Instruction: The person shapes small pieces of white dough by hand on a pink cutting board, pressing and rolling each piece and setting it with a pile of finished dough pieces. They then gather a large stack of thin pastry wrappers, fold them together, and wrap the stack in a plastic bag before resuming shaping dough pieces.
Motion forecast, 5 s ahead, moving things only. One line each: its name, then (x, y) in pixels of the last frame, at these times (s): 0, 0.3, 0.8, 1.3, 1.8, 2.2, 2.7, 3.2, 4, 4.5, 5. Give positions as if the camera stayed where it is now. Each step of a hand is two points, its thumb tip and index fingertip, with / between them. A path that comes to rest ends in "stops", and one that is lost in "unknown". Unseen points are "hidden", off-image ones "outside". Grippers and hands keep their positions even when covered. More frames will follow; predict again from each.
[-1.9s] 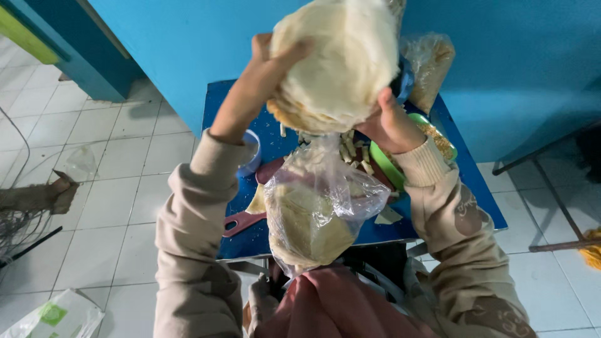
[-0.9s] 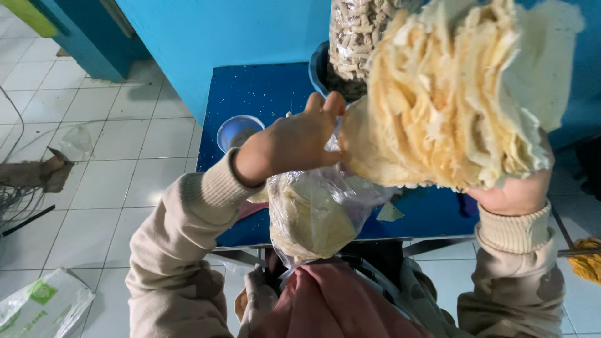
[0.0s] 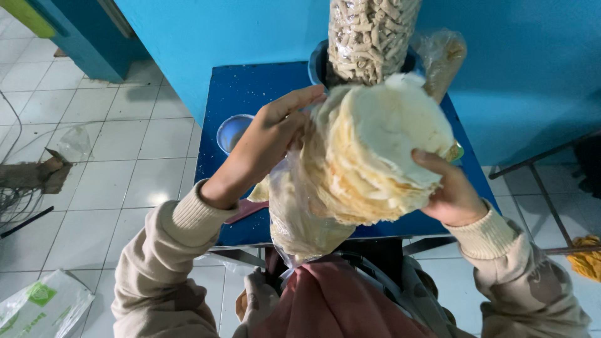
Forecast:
stack of round pastry wrappers: (377, 150) (373, 156) (362, 159) (356, 171) (354, 170) (356, 165) (358, 159) (350, 174) (356, 186) stops
left hand: (305, 116)/(321, 90) (316, 132)/(317, 101) (311, 121)/(318, 124) (323, 125)/(313, 133) (338, 101)/(358, 77) (294, 156)/(332, 93) (294, 149)/(289, 149) (315, 119)/(323, 131) (319, 135)/(325, 137) (320, 127)/(334, 136) (305, 121)/(300, 137)
right hand: (419, 155)/(397, 142) (397, 176)/(384, 154) (392, 164)/(371, 144) (387, 171)/(367, 143) (383, 165)/(358, 137) (381, 156)/(356, 132) (380, 150)/(363, 129) (378, 171)/(353, 128) (382, 191)/(349, 130) (387, 186)/(356, 130) (380, 179)/(349, 124)

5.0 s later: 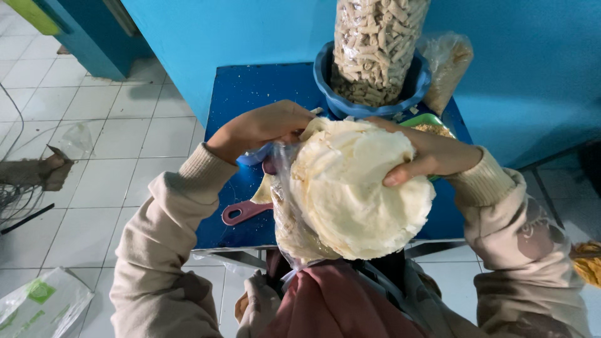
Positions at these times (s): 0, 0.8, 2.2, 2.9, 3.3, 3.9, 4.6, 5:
stack of round pastry wrappers: (362, 188) (357, 174) (363, 180) (356, 171) (361, 168) (378, 179) (379, 191) (377, 184)
clear plastic bag of wrappers: (294, 221) (298, 221) (298, 219) (306, 226) (322, 235) (297, 201) (309, 223) (300, 182)
left hand: (309, 122)/(304, 138) (293, 135)/(290, 144) (339, 106)/(353, 99) (276, 157)/(284, 137) (295, 239)/(302, 215) (351, 265)/(370, 244) (300, 176)/(313, 161) (330, 226)/(351, 221)
right hand: (384, 182)/(354, 126) (374, 158)/(354, 137) (356, 152)/(353, 149) (350, 145)/(354, 137) (359, 139)/(358, 131) (353, 157)/(361, 144) (363, 168)/(358, 142) (360, 156)/(350, 129)

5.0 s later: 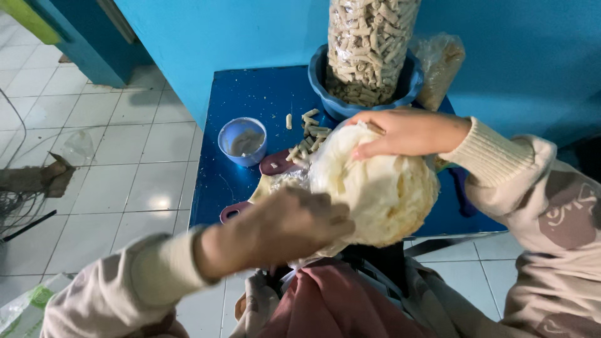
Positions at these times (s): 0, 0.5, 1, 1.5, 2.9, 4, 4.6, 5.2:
stack of round pastry wrappers: (374, 184) (377, 183) (380, 177) (374, 175) (382, 185) (377, 189) (347, 172) (321, 176)
clear plastic bag of wrappers: (296, 183) (311, 234) (317, 250) (294, 200) (320, 219) (332, 215) (323, 203) (315, 204)
left hand: (326, 226)/(347, 221) (309, 205)/(328, 203) (356, 229)/(355, 222) (352, 246)/(364, 236) (336, 196)/(321, 179) (388, 147)/(374, 146) (290, 116)/(295, 142) (257, 130)/(280, 139)
right hand: (356, 156)/(346, 130) (359, 158)/(364, 143) (346, 151)/(360, 144) (343, 150)/(358, 137) (359, 159)/(360, 141) (359, 149)/(363, 125) (386, 153)/(369, 120) (361, 187)/(355, 169)

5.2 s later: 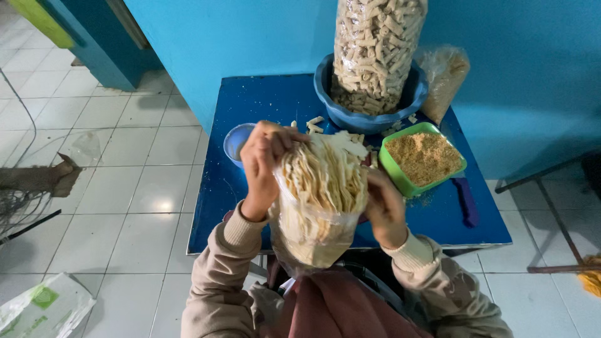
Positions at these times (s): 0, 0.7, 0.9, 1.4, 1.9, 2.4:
stack of round pastry wrappers: (324, 183) (336, 197) (333, 194) (325, 201) (336, 208) (332, 196)
clear plastic bag of wrappers: (317, 211) (329, 212) (328, 208) (328, 220) (328, 210) (329, 206)
left hand: (262, 136)/(284, 145) (290, 173)/(290, 185) (291, 160)/(280, 178) (329, 163)/(311, 160) (358, 173)/(329, 168) (298, 197)/(314, 175)
right hand: (364, 195)/(358, 177) (409, 187)/(394, 194) (436, 198)/(404, 202) (387, 133)/(375, 159) (344, 69)/(343, 109) (370, 76)/(365, 118)

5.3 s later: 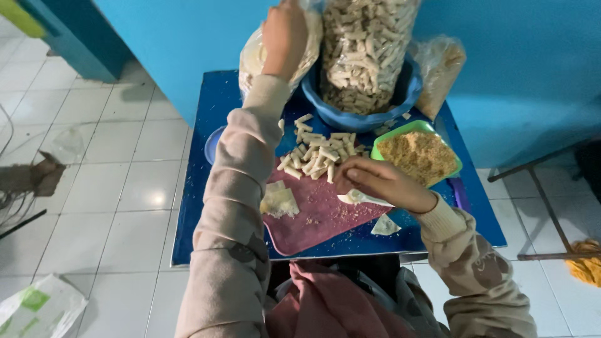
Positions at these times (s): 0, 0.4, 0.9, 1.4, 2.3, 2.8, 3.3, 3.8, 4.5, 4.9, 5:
stack of round pastry wrappers: (302, 38) (291, 49) stops
clear plastic bag of wrappers: (268, 52) (280, 64) stops
white plastic spoon: (362, 198) (357, 195) (364, 193) (367, 189) (377, 177) (359, 190) (352, 191) (351, 194) (358, 183) (363, 191) (363, 191)
small cut wrapper piece: (281, 200) (281, 200) (281, 200) (290, 200) (339, 205) (340, 211) (340, 211) (342, 209) (344, 208) (337, 211) (337, 210)
small cut wrapper piece: hidden hidden hidden hidden hidden (310, 200) (297, 195) (284, 198) stops
left hand: (301, 10)/(302, 4) (306, 157)/(315, 135) (280, 196)/(275, 185) (280, 198)/(288, 180) (332, 200)/(330, 182) (305, 197)/(302, 187) (298, 194)/(287, 178) (329, 228)/(338, 214) (331, 230)/(338, 217) (327, 227)/(330, 219) (328, 227)/(331, 219)
right hand: (352, 172)/(337, 178) (358, 192)/(350, 179) (380, 201)/(375, 180) (376, 201)/(375, 192) (386, 192)/(380, 179) (375, 203)/(363, 187) (373, 209)/(346, 191) (364, 207)/(343, 192) (371, 200)/(361, 188) (384, 206)/(378, 198) (386, 208)/(379, 199)

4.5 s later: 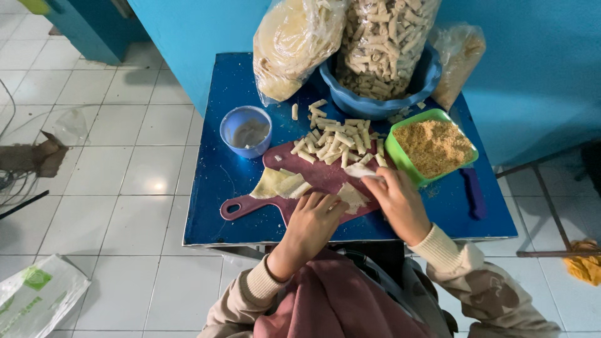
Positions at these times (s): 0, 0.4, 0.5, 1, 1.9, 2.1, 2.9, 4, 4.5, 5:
white plastic spoon: (366, 173) (371, 181) stops
small cut wrapper piece: (351, 197) (344, 200) (344, 199) (343, 200) (343, 200) (338, 202) (335, 199) (342, 196) stops
left hand: (337, 218)/(345, 206) (335, 216)/(338, 207) (335, 215)/(338, 208) (330, 207)/(326, 196) (339, 210)/(324, 192) (338, 213)/(323, 191) (336, 208)/(324, 191) (341, 208)/(336, 202) (337, 220)/(338, 207) (338, 208)/(335, 202)
right hand: (378, 191)/(369, 178) (391, 197)/(385, 188) (393, 199)/(386, 190) (424, 165)/(420, 151) (382, 175)/(385, 170) (347, 200)/(349, 193) (348, 202)/(349, 195) (351, 206)/(351, 197) (354, 215)/(346, 205) (348, 219)/(345, 199)

